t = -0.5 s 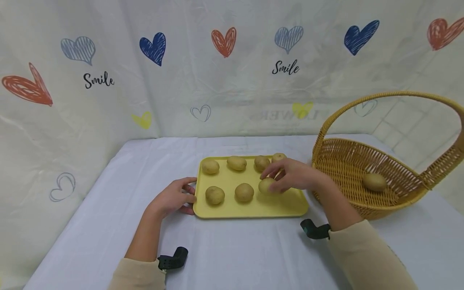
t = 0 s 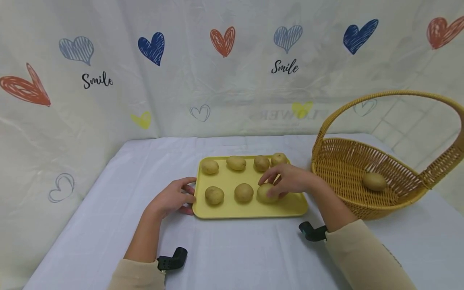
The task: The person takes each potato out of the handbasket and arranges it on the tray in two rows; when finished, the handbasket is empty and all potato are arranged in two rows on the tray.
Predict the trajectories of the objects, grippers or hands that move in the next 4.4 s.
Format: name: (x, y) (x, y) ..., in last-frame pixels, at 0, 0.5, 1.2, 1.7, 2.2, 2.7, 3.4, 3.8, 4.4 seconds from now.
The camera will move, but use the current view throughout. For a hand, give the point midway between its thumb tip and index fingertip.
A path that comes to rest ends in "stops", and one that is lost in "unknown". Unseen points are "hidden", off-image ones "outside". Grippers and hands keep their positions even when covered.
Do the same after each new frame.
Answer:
right hand: (270, 192) (270, 190) (272, 186) (273, 179) (275, 170) (281, 169) (296, 163) (303, 162) (319, 162)

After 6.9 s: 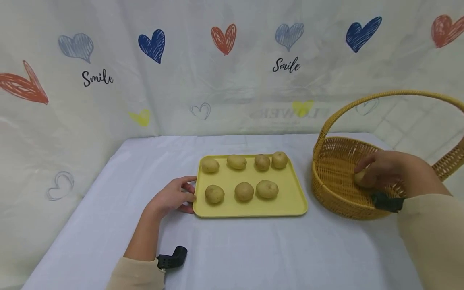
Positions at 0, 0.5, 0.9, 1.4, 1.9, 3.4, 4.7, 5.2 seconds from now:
yellow-brown potato: (365, 178) (363, 168) (360, 159) (355, 153) (354, 148) (334, 150) (304, 169) (293, 178)
right hand: (370, 178) (365, 165) (363, 157) (359, 152) (356, 145) (340, 148) (308, 168) (298, 178)

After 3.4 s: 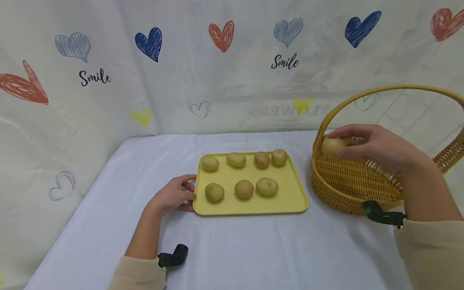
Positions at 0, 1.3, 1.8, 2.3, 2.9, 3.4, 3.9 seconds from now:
yellow-brown potato: (334, 147) (303, 167) (292, 175) (287, 182) (287, 185) stops
right hand: (339, 145) (307, 166) (297, 176) (290, 183) stops

